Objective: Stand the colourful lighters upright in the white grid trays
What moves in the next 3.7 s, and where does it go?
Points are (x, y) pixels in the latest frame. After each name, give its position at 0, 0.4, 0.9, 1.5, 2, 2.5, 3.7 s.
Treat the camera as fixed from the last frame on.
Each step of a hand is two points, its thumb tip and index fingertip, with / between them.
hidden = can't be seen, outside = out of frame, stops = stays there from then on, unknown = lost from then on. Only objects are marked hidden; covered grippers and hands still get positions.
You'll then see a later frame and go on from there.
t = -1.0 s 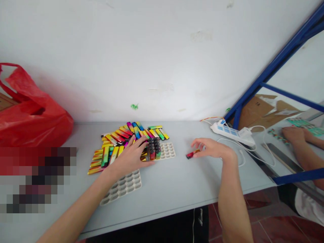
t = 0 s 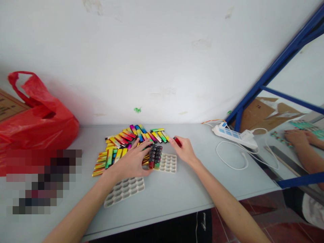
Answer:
red and gold lighter: (178, 142) (177, 144) (176, 144) (173, 143) (167, 150) (168, 150) (165, 150)
gold lighter: (167, 137) (167, 137) (167, 137) (167, 137) (167, 137) (167, 137) (180, 133)
right hand: (169, 139)/(177, 148) (169, 142)/(176, 149) (168, 142)/(175, 150) (166, 142)/(168, 146) (164, 146)/(170, 153) (165, 153)/(167, 155) (177, 136)/(179, 132)

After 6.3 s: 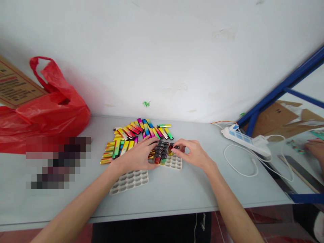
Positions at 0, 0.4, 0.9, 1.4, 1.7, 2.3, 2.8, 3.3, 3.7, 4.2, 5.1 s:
gold lighter: hidden hidden (167, 134) (175, 137) (175, 136) (179, 130) (188, 137) (186, 137) (186, 139) (186, 139) (175, 146)
green and gold lighter: (169, 134) (169, 134) (169, 134) (171, 139) (177, 136) stops
right hand: (173, 151)/(173, 150) (169, 154)/(176, 155) (178, 141)/(168, 136) (174, 141)/(174, 140) (174, 141)/(171, 138) (181, 133)/(178, 131) (189, 127)/(186, 136) (185, 128)/(184, 142) (184, 131)/(187, 144) (184, 131)/(187, 145) (174, 145)/(176, 145)

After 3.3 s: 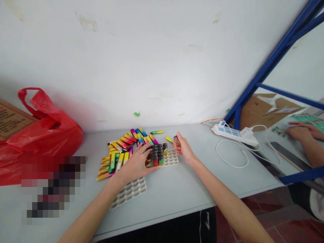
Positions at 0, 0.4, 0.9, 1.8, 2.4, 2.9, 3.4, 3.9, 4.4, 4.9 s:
gold lighter: (177, 140) (177, 142) (177, 142) (167, 151) (167, 153) stops
green and gold lighter: (170, 140) (170, 140) (170, 140) (170, 140) (170, 140) (172, 141) (180, 137) (179, 142) (177, 144) (177, 141)
right hand: (175, 133)/(176, 146) (175, 135)/(179, 147) (175, 135)/(179, 148) (167, 150)/(169, 150) (164, 158)/(170, 157) (172, 145)/(175, 141) (179, 131)/(178, 132) (171, 140)/(180, 147) (169, 141)/(178, 148) (170, 141)/(172, 143)

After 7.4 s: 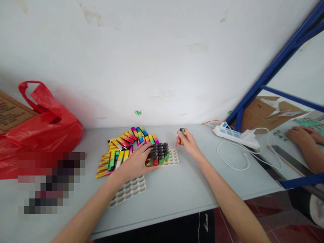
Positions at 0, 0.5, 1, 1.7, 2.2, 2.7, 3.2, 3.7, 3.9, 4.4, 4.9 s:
green and gold lighter: (182, 136) (180, 143) (179, 145) (178, 140) (168, 158) (168, 160) (165, 164) stops
purple and gold lighter: (155, 139) (155, 139) (155, 139) (155, 139) (155, 139) (155, 139) (155, 139) (164, 135) (172, 131) (182, 133) (181, 140)
right hand: (178, 133)/(178, 136) (171, 140)/(181, 150) (171, 142)/(179, 151) (173, 141)/(172, 143) (168, 159)/(167, 156) (168, 163)/(169, 158) (160, 137)/(160, 135) (163, 136)/(161, 131) (169, 131)/(170, 126) (181, 129)/(179, 133) (181, 131)/(182, 144)

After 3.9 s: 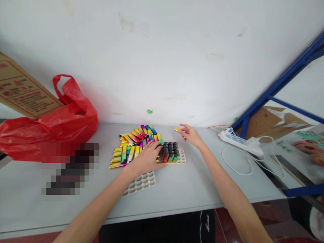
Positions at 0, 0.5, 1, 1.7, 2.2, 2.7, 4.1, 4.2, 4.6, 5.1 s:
purple and gold lighter: (180, 132) (191, 134) (190, 140) (187, 143) (187, 141) (181, 149) (179, 151) stops
green and gold lighter: (160, 139) (160, 139) (160, 139) (160, 139) (160, 139) (160, 139) (176, 140) (182, 140) (187, 134) (187, 139)
right hand: (177, 131)/(177, 127) (190, 130)/(187, 134) (190, 131)/(189, 144) (185, 137)/(187, 148) (188, 135)/(180, 138) (180, 147)/(182, 146) (173, 142)/(175, 139) (177, 139)/(178, 137) (188, 135)/(189, 134) (183, 136)/(183, 138)

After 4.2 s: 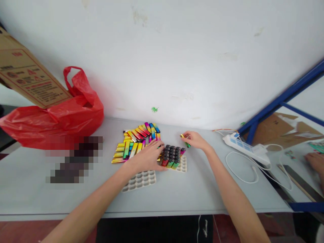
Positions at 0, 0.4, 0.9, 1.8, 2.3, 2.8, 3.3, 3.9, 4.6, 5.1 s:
green and gold lighter: (185, 140) (191, 134) (191, 140) (191, 142) (192, 140) (192, 148) (185, 154) (181, 156) stops
blue and gold lighter: (156, 128) (156, 128) (156, 128) (156, 128) (156, 128) (156, 128) (156, 128) (156, 128) (156, 128) (181, 138)
right hand: (181, 139)/(182, 137) (192, 136)/(193, 135) (188, 136)/(187, 138) (190, 134)/(192, 146) (193, 132)/(188, 143) (191, 145)/(191, 146) (185, 156)/(188, 154) (184, 155)/(190, 154) (160, 133)/(156, 130) (187, 142)/(184, 138)

